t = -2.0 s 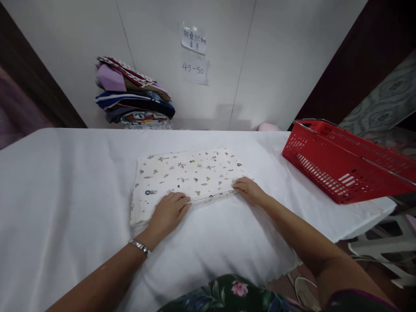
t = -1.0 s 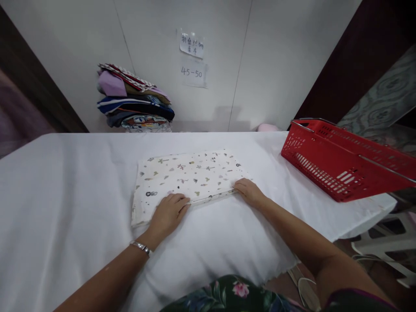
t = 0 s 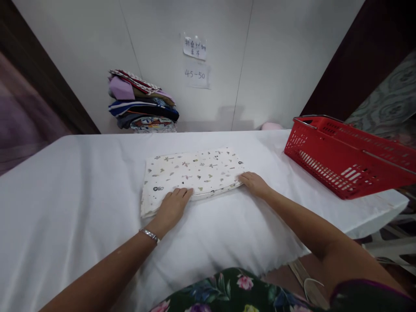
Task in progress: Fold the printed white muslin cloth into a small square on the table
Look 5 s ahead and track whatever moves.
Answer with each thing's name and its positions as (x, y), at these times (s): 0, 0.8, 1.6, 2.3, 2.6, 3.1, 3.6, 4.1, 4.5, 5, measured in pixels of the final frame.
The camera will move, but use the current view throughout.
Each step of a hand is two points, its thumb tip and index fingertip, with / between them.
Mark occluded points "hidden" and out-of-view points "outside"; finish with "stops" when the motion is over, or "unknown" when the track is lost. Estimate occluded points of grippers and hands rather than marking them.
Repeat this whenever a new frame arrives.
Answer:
printed white muslin cloth: (194, 176) (199, 183) stops
left hand: (179, 201)/(193, 192) (161, 219)/(178, 208) (178, 170)/(171, 163) (178, 171)/(170, 163) (173, 170)/(166, 163) (169, 170)/(161, 163) (170, 170)/(161, 163) (170, 170)/(162, 164) (155, 167)/(148, 163) (148, 195)/(144, 188)
right hand: (244, 182)/(237, 180) (256, 192)/(246, 191) (222, 162)/(225, 155) (190, 164)/(192, 156) (191, 164)/(193, 156) (219, 158)/(223, 151) (218, 159)/(222, 152) (197, 173)/(198, 163) (194, 178)/(195, 168) (184, 176)/(187, 166)

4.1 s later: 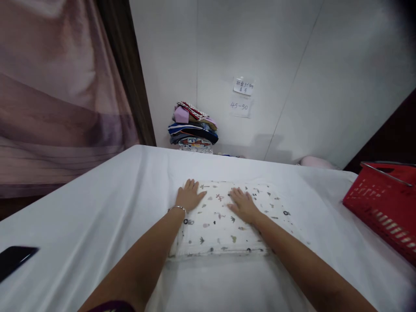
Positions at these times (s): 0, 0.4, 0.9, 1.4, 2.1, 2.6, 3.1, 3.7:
printed white muslin cloth: (231, 218) (231, 220) (230, 219) (234, 218) (234, 227) (231, 228) (231, 228) (228, 221)
left hand: (205, 192)/(198, 183) (194, 186)/(188, 181) (182, 215)/(179, 206) (182, 214)/(181, 209) (173, 236)/(172, 241) (172, 242)/(170, 248) (177, 242)/(170, 247) (175, 237)/(167, 246)
right hand: (231, 203)/(232, 191) (227, 208)/(228, 195) (218, 203)/(221, 192) (189, 215)/(193, 202) (178, 259)/(176, 254) (176, 254)/(174, 259) (174, 266)/(167, 260) (205, 261)/(198, 261)

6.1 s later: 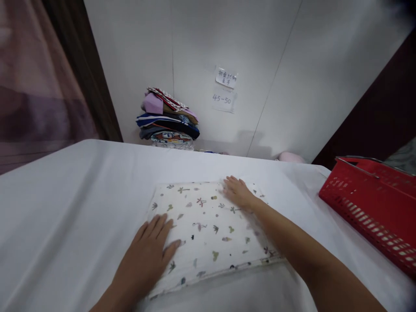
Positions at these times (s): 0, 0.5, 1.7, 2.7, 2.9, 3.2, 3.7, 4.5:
printed white muslin cloth: (209, 230) (210, 227) (218, 225) (227, 228) (240, 228) (247, 220) (252, 219) (253, 220)
left hand: (178, 244)/(173, 222) (178, 243)/(173, 222) (169, 233)/(163, 219) (166, 220)/(170, 226) (213, 190)/(209, 195) (272, 204)/(264, 204) (273, 211)/(266, 207) (234, 214)/(225, 202)

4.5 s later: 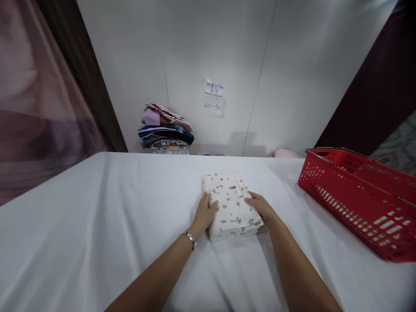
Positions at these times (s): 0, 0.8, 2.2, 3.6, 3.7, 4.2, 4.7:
printed white muslin cloth: (232, 205) (210, 207) (200, 212) (198, 218) stops
left hand: (216, 202)/(211, 194) (146, 194)/(159, 197) (162, 170)/(162, 172) (120, 262)/(138, 254) (124, 264)/(140, 251) (145, 217)/(140, 218) (150, 213)/(148, 219)

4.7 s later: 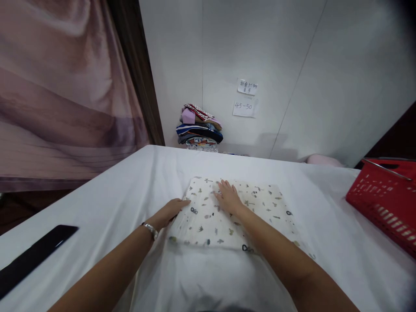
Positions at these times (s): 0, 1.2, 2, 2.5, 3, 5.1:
printed white muslin cloth: (234, 215) (258, 218) (264, 217) (266, 218) (270, 220) (266, 222)
left hand: (192, 201)/(188, 206) (279, 192)/(277, 191) (224, 203)/(224, 212) (239, 177)/(242, 182) (276, 181)/(275, 182) (281, 192)/(281, 194)
right hand: (216, 193)/(218, 184) (284, 191)/(272, 191) (287, 209)/(276, 207) (286, 212)/(277, 207) (290, 205)/(274, 206) (288, 207)/(279, 202)

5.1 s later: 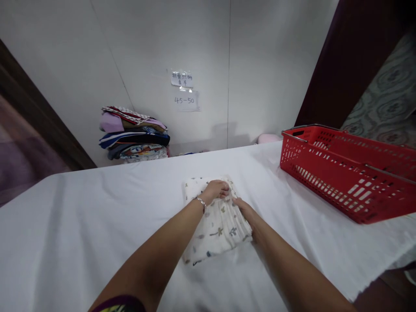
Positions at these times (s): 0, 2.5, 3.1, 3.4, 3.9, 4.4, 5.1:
printed white muslin cloth: (216, 221) (218, 211) (216, 212) (213, 214) (199, 225) (199, 220) (201, 220)
left hand: (226, 184)/(228, 186) (204, 224)/(202, 212) (199, 256)/(207, 235) (186, 252)/(203, 234) (156, 263)/(176, 240) (223, 267)/(224, 246) (224, 278)/(229, 258)
right hand: (230, 199)/(224, 196) (239, 204)/(246, 190) (243, 215)/(248, 201) (240, 225)/(247, 206) (216, 253)/(214, 242) (232, 187)/(231, 191) (233, 186)/(234, 189)

